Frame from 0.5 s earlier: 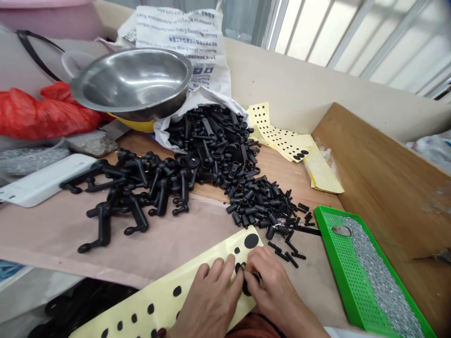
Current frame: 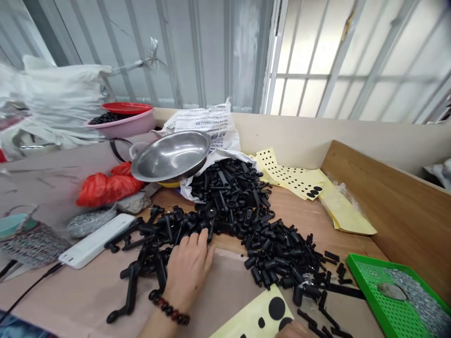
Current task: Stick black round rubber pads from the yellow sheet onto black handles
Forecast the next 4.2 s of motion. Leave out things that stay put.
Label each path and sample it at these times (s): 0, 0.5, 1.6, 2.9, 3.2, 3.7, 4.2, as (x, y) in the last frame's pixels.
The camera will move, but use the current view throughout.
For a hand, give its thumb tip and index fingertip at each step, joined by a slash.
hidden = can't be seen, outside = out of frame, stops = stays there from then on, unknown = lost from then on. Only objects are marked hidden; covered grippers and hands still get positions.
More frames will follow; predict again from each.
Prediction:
black plastic crank handle: hidden (223, 277) (258, 336) (259, 335) (259, 335) (261, 337) (264, 329)
black round rubber pad: outside outside (276, 330) (275, 332) (275, 332) (276, 337) (276, 334)
left hand: (207, 245)/(206, 232) (221, 287)/(230, 265) outside/(272, 319) (270, 333)/(273, 319) (270, 335)/(272, 321) (278, 334)/(277, 334) (281, 327)/(277, 326)

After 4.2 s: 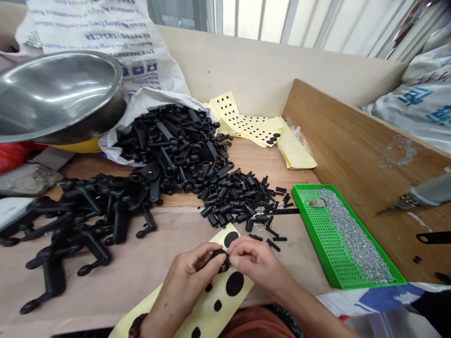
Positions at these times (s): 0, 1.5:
black plastic crank handle: (211, 262) (209, 284)
black round rubber pad: (223, 261) (199, 268)
left hand: (226, 256)/(226, 255) (195, 256)/(200, 255)
right hand: (232, 261)/(233, 269) (211, 301)/(219, 320)

